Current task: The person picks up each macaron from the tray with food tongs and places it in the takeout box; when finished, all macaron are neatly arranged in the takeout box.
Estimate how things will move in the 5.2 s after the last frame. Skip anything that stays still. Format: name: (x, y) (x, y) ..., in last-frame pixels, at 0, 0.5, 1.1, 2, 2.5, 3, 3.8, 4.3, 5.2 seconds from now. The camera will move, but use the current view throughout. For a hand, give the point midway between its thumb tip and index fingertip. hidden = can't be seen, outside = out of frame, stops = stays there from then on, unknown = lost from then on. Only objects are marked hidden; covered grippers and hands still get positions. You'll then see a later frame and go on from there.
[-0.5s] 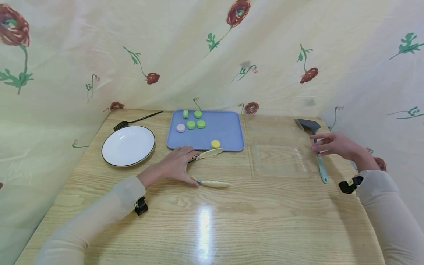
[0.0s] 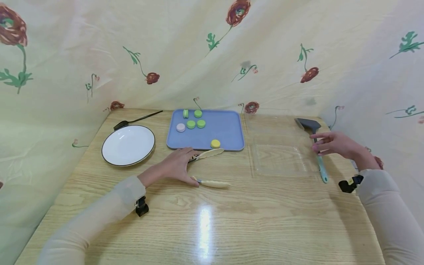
metal food tongs with cream tips: (195, 169) (192, 160) (180, 145) (161, 132) (156, 129) stops
left hand: (207, 169) (203, 159) (188, 144) (171, 131) (168, 127) stops

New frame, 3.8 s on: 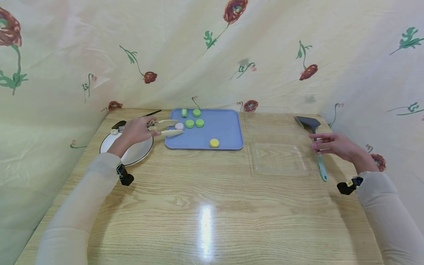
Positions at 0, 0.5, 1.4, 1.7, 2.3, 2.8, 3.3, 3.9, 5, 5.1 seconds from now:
metal food tongs with cream tips: (151, 129) (151, 128) (152, 128) (156, 127) (188, 129) (213, 131) (234, 133) (248, 138) (261, 143) (261, 143)
pale pink macaron: (179, 126) (179, 126) (181, 123) (187, 121) (219, 125) (244, 131) (265, 136) (276, 143) (285, 150) (285, 150)
left hand: (165, 126) (165, 127) (165, 126) (169, 125) (199, 128) (224, 131) (246, 134) (262, 139) (276, 144) (276, 144)

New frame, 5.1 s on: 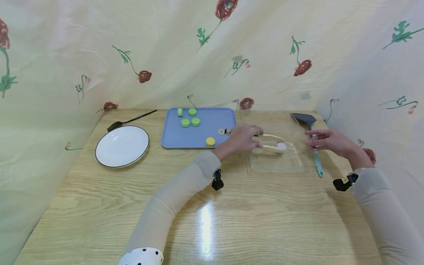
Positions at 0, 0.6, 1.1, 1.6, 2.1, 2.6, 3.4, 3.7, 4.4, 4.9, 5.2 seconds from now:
metal food tongs with cream tips: (257, 140) (255, 137) (243, 131) (211, 127) (185, 132) (179, 134) (179, 135) (179, 136) (180, 136) (181, 135) (182, 132)
yellow macaron: (210, 141) (210, 141) (210, 141) (210, 141) (210, 141) (210, 141) (210, 141) (210, 141) (210, 138) (209, 136) (211, 131)
left hand: (271, 140) (269, 135) (255, 128) (223, 125) (196, 130) stops

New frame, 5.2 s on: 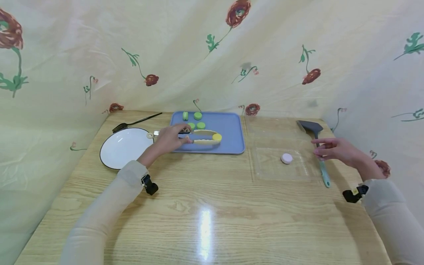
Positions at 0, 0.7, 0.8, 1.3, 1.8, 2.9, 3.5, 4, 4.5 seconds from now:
metal food tongs with cream tips: (187, 136) (195, 131) (199, 131) (221, 132) (230, 136) (241, 139) (246, 141) stops
yellow macaron: (217, 137) (226, 130) (230, 130) (252, 135) (261, 142) (270, 147) (272, 151) (269, 155) (269, 155)
left hand: (199, 136) (208, 131) (211, 131) (232, 133) (241, 138) (253, 140) (259, 142) stops

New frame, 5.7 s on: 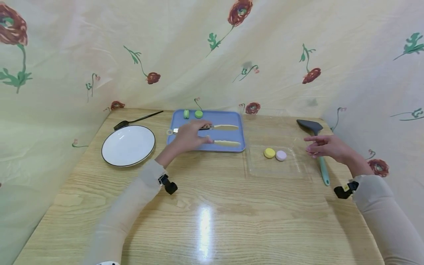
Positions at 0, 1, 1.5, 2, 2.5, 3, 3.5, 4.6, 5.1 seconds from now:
metal food tongs with cream tips: (207, 135) (170, 127) (164, 127) (165, 127) (165, 126) (165, 126) (168, 127) (186, 128) (211, 131)
green macaron: (192, 125) (192, 125) (192, 125) (192, 125) (192, 125) (192, 124) (195, 125) (212, 128) (238, 133)
left hand: (220, 133) (182, 124) (177, 124) (178, 123) (179, 123) (179, 123) (181, 125) (199, 127) (224, 130)

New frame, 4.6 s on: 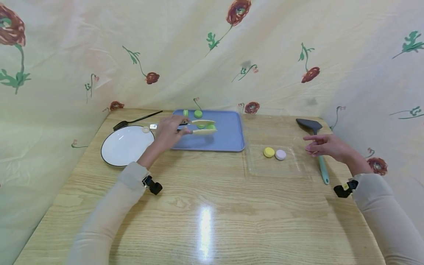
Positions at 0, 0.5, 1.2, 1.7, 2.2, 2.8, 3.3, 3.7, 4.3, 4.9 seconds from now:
metal food tongs with cream tips: (185, 128) (210, 130) (244, 136) (253, 146) (257, 149) (257, 150) (256, 149) (252, 145) (224, 133) (192, 128)
green macaron: (211, 127) (237, 133) (272, 145) (277, 158) (278, 162) (277, 165) stops
left hand: (198, 127) (223, 130) (258, 138) (267, 147) (269, 151) (269, 150) (269, 149) (263, 145) (235, 131) (203, 125)

